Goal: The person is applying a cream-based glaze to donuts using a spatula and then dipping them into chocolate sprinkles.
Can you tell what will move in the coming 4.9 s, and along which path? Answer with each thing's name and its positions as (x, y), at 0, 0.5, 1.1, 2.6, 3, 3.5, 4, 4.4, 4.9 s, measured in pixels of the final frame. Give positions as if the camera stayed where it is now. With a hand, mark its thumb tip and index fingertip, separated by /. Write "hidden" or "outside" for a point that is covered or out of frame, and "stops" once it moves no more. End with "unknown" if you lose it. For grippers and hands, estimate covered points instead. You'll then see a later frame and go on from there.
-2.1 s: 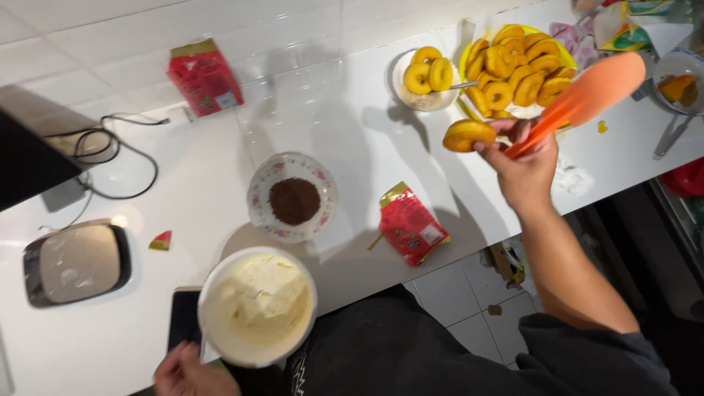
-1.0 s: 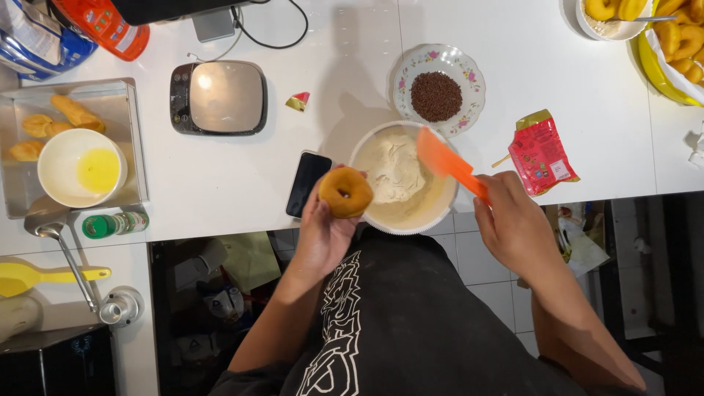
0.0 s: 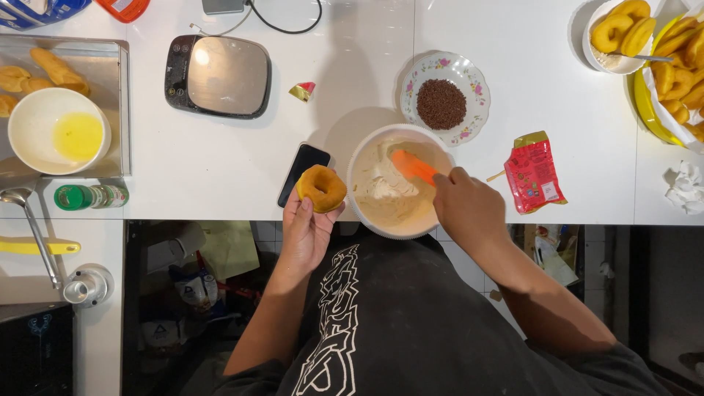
ring donut: (321, 188) (334, 185) (392, 190) (406, 211) (389, 191) (385, 179) (357, 153) (329, 161) (326, 167)
orange spatula: (424, 172) (428, 194) (456, 218) (503, 219) (494, 211) (467, 198) (463, 208) (421, 164) (429, 199)
left hand: (306, 195)/(314, 172) (322, 192)/(323, 159) (382, 217)/(395, 154) (408, 255)/(405, 166) (392, 235)/(383, 144) (385, 222)/(377, 129) (362, 197)/(338, 111) (338, 200)/(306, 123) (310, 200)/(307, 125)
right hand: (440, 195)/(441, 191) (455, 201)/(446, 198) (495, 232)/(494, 225) (549, 235)/(552, 230) (530, 236)/(535, 227) (514, 231)/(519, 222) (504, 223)/(504, 210) (440, 183)/(441, 187) (459, 209)/(453, 205)

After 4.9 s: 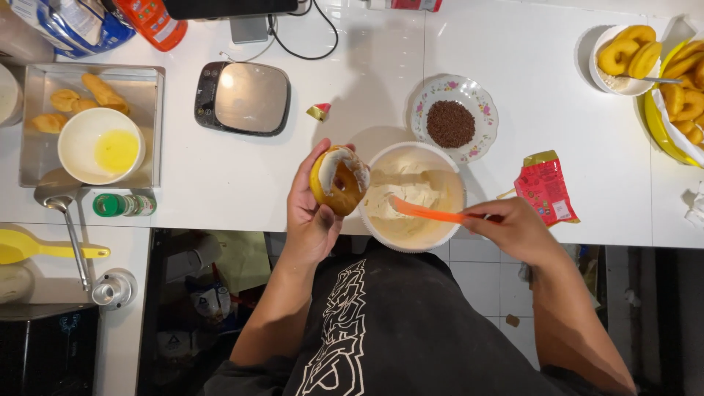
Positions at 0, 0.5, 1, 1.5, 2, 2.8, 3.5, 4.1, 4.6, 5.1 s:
ring donut: (340, 180) (392, 196) (397, 201) (400, 203) (398, 202) (392, 191) (319, 181) (370, 184) (403, 208) (411, 214)
orange spatula: (438, 215) (492, 227) (514, 226) (512, 221) (527, 245) (493, 259) (424, 196) (495, 242) (513, 262) (509, 254)
left hand: (325, 210)/(324, 142) (361, 220)/(393, 152) (367, 225)/(401, 154) (354, 200)/(415, 165) (353, 209)/(412, 160) (364, 218)/(381, 148) (320, 201)/(297, 157) (361, 221)/(356, 153) (384, 257)/(393, 166) (389, 267)/(398, 169)
right hand: (467, 224)/(461, 220) (526, 249)/(532, 235) (558, 255)/(568, 242) (548, 252)/(556, 235) (562, 268)/(576, 253) (542, 284)/(544, 267) (439, 206)/(449, 218) (522, 255)/(520, 235) (558, 287)/(565, 265) (562, 288)/(569, 266)

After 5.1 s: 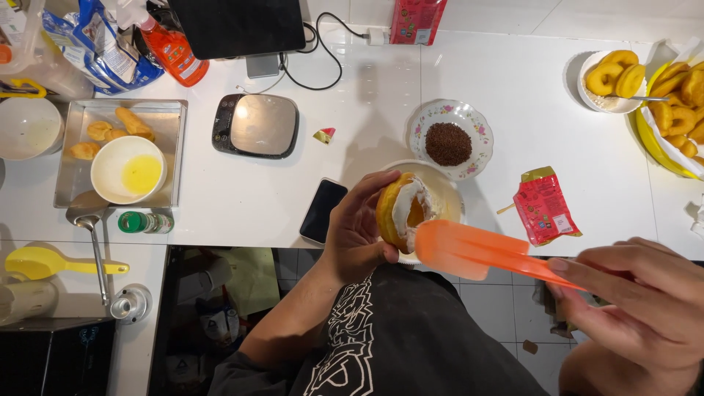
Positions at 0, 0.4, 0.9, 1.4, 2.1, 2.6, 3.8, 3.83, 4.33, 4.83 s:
ring donut: (406, 213) (404, 204) (403, 207) (407, 219) (406, 219) (399, 192) (409, 220) (409, 222) (424, 230) (432, 220)
orange spatula: (500, 252) (503, 255) (496, 269) (509, 256) (521, 239) (517, 238) (510, 247) (510, 248) (579, 234) (524, 262)
left hand: (387, 261)/(394, 175) (379, 238)/(395, 170) (386, 251)/(392, 171) (385, 262)/(404, 178) (366, 218)/(414, 187) (361, 206)/(393, 168) (364, 198)/(423, 188) (365, 198)/(425, 190) (381, 219)/(431, 196) (417, 275)/(425, 187)
right hand: (551, 282)/(555, 260) (550, 285)/(560, 269) (551, 296)/(552, 274) (570, 302)/(565, 269) (581, 277)/(585, 252) (555, 273)/(572, 271) (549, 269)/(566, 256) (544, 267)/(561, 255) (611, 258)/(623, 236) (582, 299)/(582, 263)

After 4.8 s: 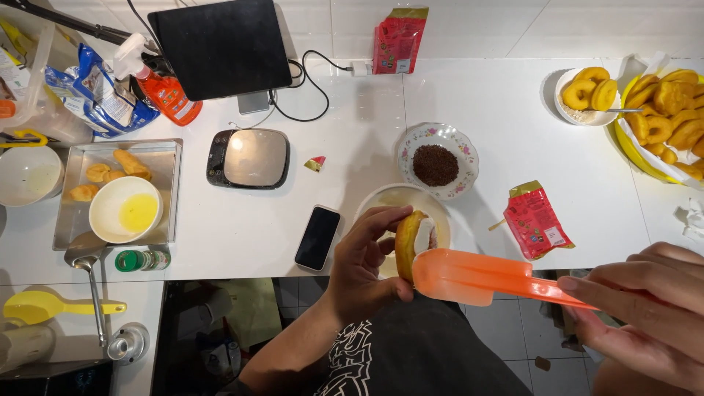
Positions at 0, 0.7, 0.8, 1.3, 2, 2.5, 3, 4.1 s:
ring donut: (415, 244) (383, 234) (380, 235) (405, 241) (484, 223) (457, 147) (432, 160) (431, 163)
orange spatula: (512, 279) (576, 244) (582, 240) (504, 240) (425, 241) stops
left hand: (402, 300)/(408, 212) (344, 253)/(379, 200) (337, 249)/(374, 199) (393, 276)/(382, 215) (493, 248)/(466, 192) (382, 252)/(336, 226) (367, 274)/(321, 253) (364, 278)/(321, 258)

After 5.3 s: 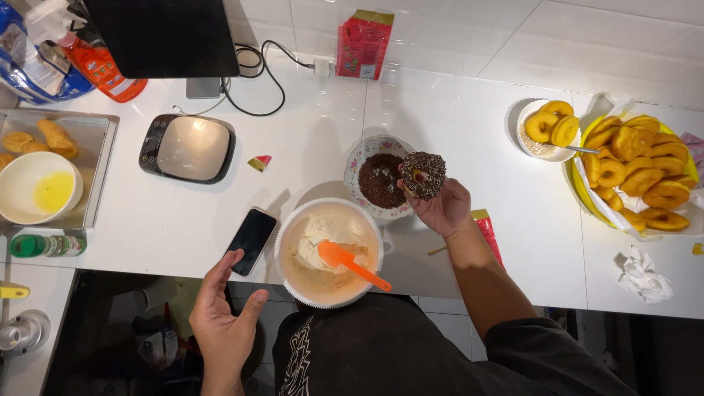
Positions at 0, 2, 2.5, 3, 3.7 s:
ring donut: (421, 175) hidden hidden outside outside
left hand: (264, 289)/(232, 255) (241, 264)/(250, 223) (292, 284)/(293, 234) outside/(537, 352) outside

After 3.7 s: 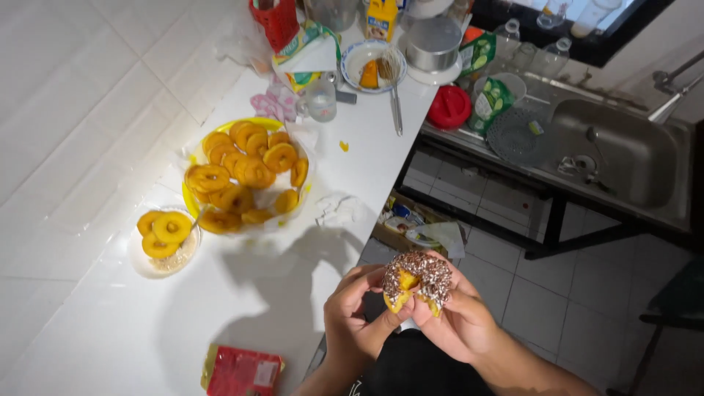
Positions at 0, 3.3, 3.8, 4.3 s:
ring donut: (417, 283) (287, 281) outside outside
left hand: (411, 302)/(398, 276) (294, 275)/(271, 274) outside outside

